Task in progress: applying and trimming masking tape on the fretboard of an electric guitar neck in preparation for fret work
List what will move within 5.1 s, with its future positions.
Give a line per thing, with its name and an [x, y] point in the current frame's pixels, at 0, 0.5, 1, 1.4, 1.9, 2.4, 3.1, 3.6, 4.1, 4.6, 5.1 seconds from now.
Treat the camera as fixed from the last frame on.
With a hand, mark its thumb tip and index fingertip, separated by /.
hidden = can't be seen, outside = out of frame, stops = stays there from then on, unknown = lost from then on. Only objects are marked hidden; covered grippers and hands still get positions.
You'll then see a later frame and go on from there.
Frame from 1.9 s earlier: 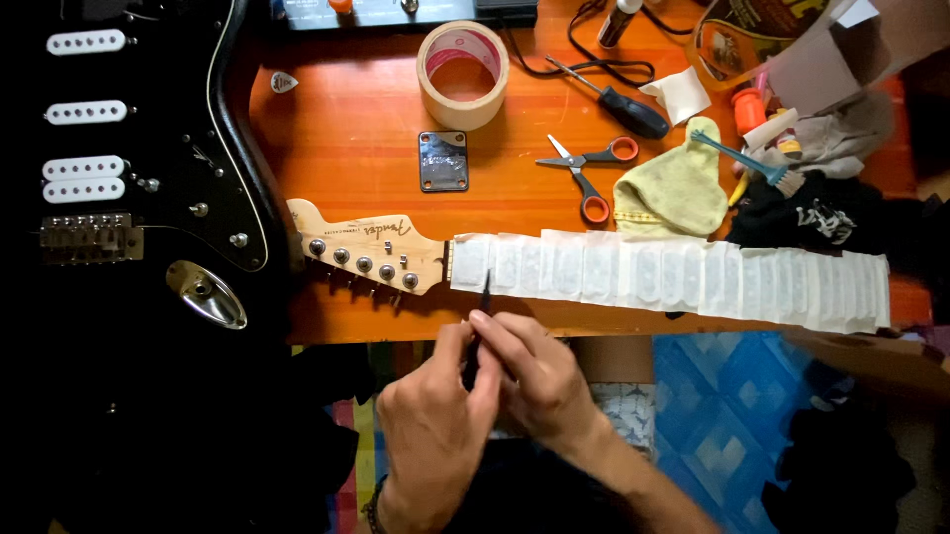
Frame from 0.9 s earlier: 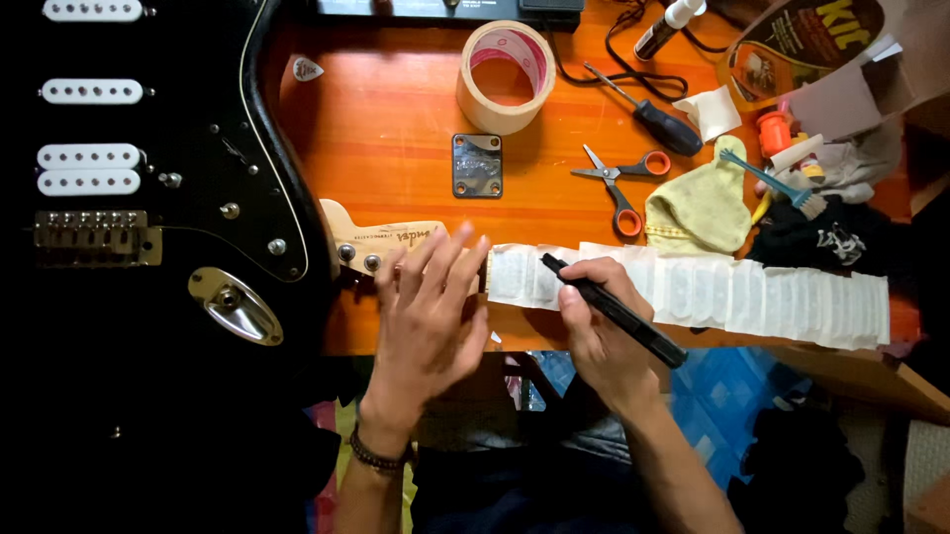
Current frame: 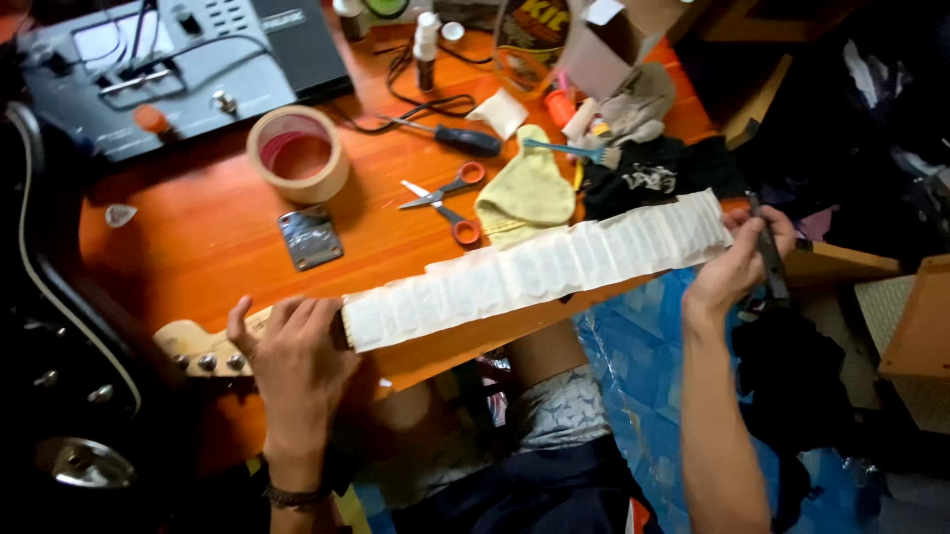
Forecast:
black craft knife: [769, 249] [846, 236] [799, 189] [798, 247] [479, 331] [466, 330] [457, 336] [455, 340] [449, 350] stops
guitar neck covered in masking tape: [472, 288] [495, 277] [496, 261] [504, 266] stops
left hand: [334, 334]/[340, 324] [362, 326]/[369, 307] [380, 313]/[389, 295] [359, 324]/[371, 307] [410, 341]/[373, 293] [390, 310]/[377, 293] stops
right hand: [760, 227]/[765, 215] [838, 204]/[844, 194] [789, 161]/[793, 150] [784, 210]/[774, 205] [443, 302]/[436, 288] [427, 299]/[417, 295] [420, 303]/[410, 299] [421, 306]/[411, 302] [417, 315]/[409, 310] stops

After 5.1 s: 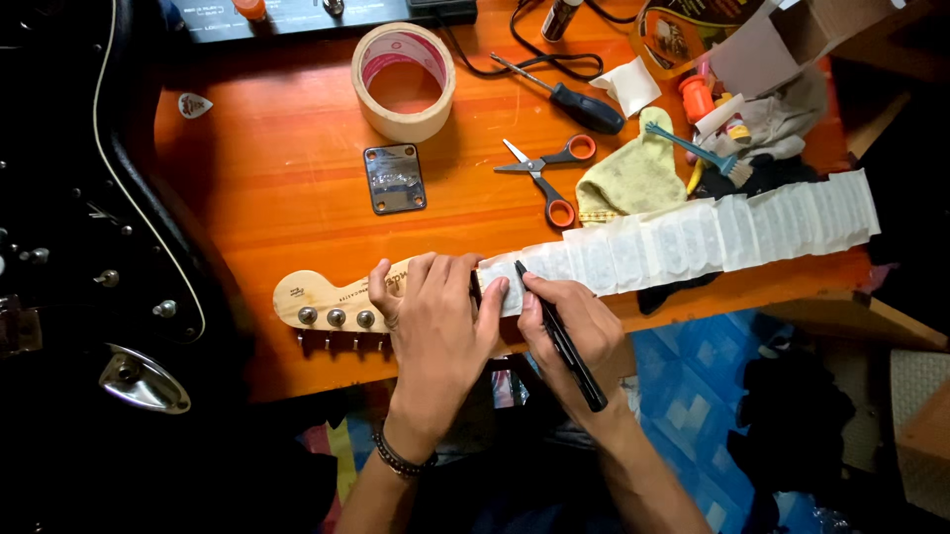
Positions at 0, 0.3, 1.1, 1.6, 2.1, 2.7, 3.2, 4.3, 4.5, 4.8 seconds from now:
black craft knife: [560, 335] [556, 336] [546, 335] [540, 336] [533, 341] [537, 349] [542, 355] [546, 373] [546, 375] [548, 382]
right hand: [530, 293]/[525, 285] [528, 294]/[523, 287] [521, 292]/[515, 288] [515, 294]/[509, 290] [513, 299]/[508, 295] [516, 305]/[513, 299] [521, 311]/[518, 305] [526, 332]/[526, 316] [527, 336]/[525, 320] [529, 342]/[528, 327]

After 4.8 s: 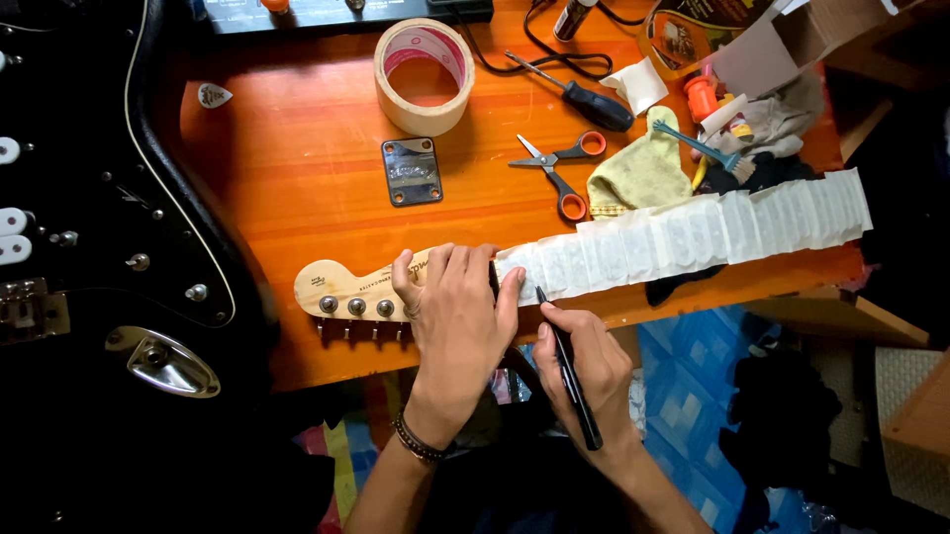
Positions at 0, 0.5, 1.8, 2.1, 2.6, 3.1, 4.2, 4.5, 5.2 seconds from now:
black craft knife: [567, 368] [592, 362] [568, 364] [568, 370] [570, 378] [569, 378] [650, 302] [604, 290] [640, 233]
left hand: [518, 272]/[494, 256] [518, 272]/[494, 256] [518, 272]/[493, 257] [518, 272]/[493, 257] [517, 272]/[495, 256] [519, 274]/[497, 258] [510, 262]/[507, 248] [514, 251]/[510, 255] [512, 269]/[500, 230]
right hand: [548, 330]/[546, 315] [564, 322]/[565, 306] [547, 325]/[545, 310] [548, 331]/[545, 316] [550, 337]/[546, 323] [550, 340]/[547, 324] [608, 266]/[588, 254] [562, 257]/[559, 253] [593, 227]/[589, 227]

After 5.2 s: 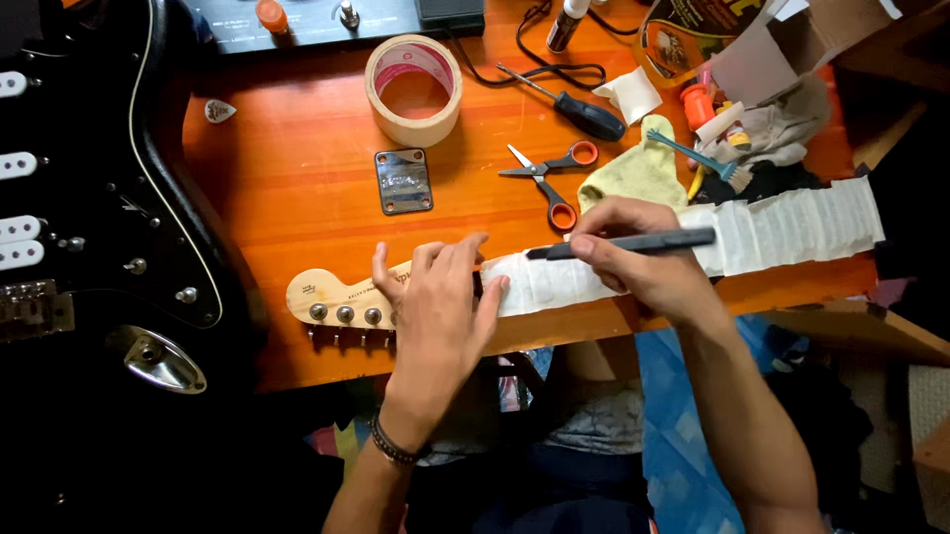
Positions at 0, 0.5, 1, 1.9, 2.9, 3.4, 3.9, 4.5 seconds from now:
black craft knife: [622, 245] [587, 207] [545, 223] [526, 221] [530, 215] [524, 211] [531, 196] [527, 197]
right hand: [575, 238]/[573, 238] [553, 236]/[553, 230] [524, 255]/[530, 246] [510, 251]/[519, 246] [511, 246]/[516, 241] [507, 241]/[513, 234] [510, 229]/[515, 218] [506, 229]/[512, 217]

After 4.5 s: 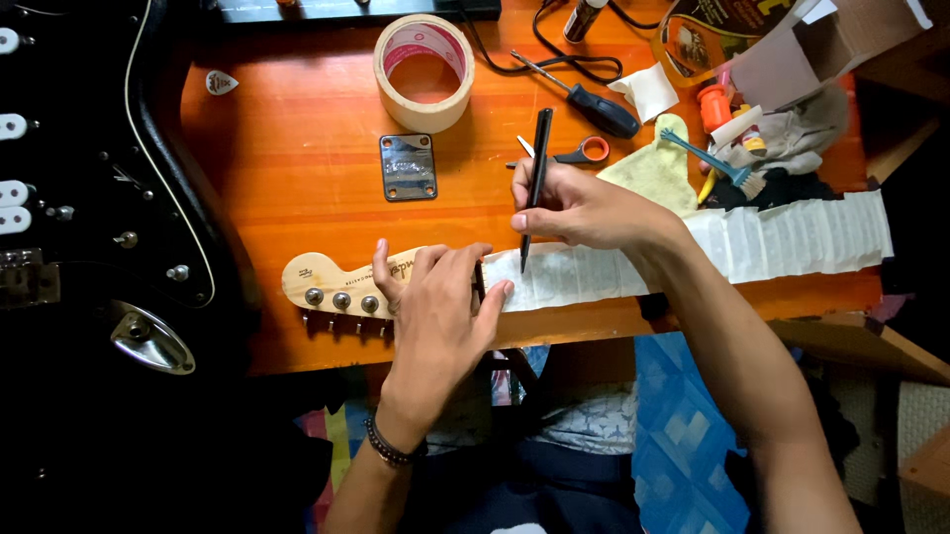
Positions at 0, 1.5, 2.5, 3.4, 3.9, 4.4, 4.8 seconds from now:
black craft knife: [534, 188] [526, 182] [530, 162] [569, 206] [548, 225] [586, 229] [567, 306]
left hand: [501, 286]/[490, 249] [501, 286]/[489, 249] [502, 287]/[491, 252] [506, 275]/[504, 252] [501, 257]/[502, 260] [502, 258]/[503, 255] [510, 296]/[507, 239]
right hand: [511, 221]/[519, 208] [507, 215]/[513, 204] [508, 195]/[513, 181] [533, 214]/[531, 208] [521, 252]/[528, 236] [539, 257]/[553, 243] [540, 319]/[548, 323]

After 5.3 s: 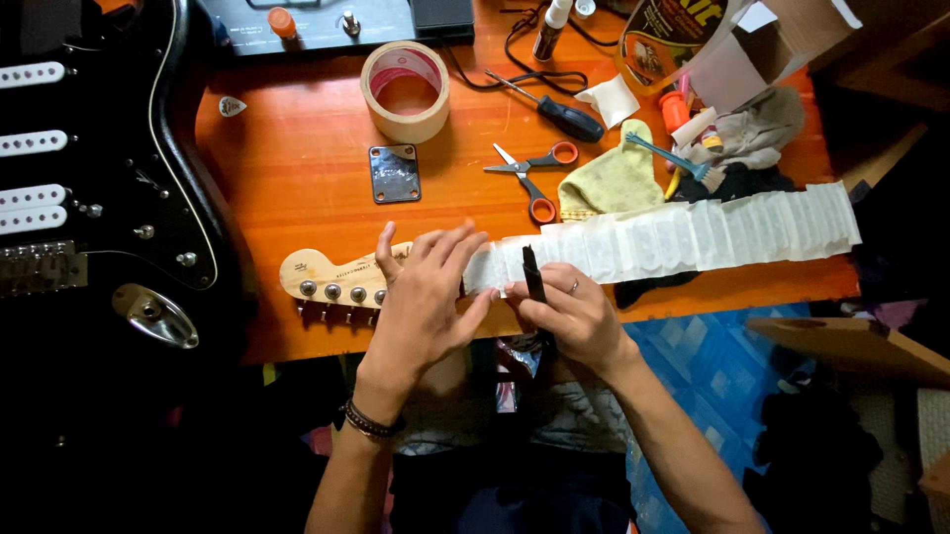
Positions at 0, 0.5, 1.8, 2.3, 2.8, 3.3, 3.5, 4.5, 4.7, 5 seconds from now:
black craft knife: [540, 306] [541, 321] [526, 302] [530, 275] [530, 279] [519, 288] [518, 291] [519, 263] [518, 256] [516, 241]
left hand: [489, 293]/[487, 239] [489, 293]/[494, 297] [478, 292]/[488, 299] [491, 299]/[492, 299] [500, 299]/[486, 292] [499, 300]/[488, 292] [501, 298]/[487, 293] [503, 298]/[493, 298] stops
right hand: [515, 314]/[518, 313] [522, 323]/[520, 323] [508, 297]/[519, 313] [506, 297]/[511, 294] [510, 296]/[516, 297] [506, 297]/[517, 307] [514, 291]/[514, 305] [503, 280]/[511, 283] [502, 276]/[510, 274] [500, 262]/[505, 259]

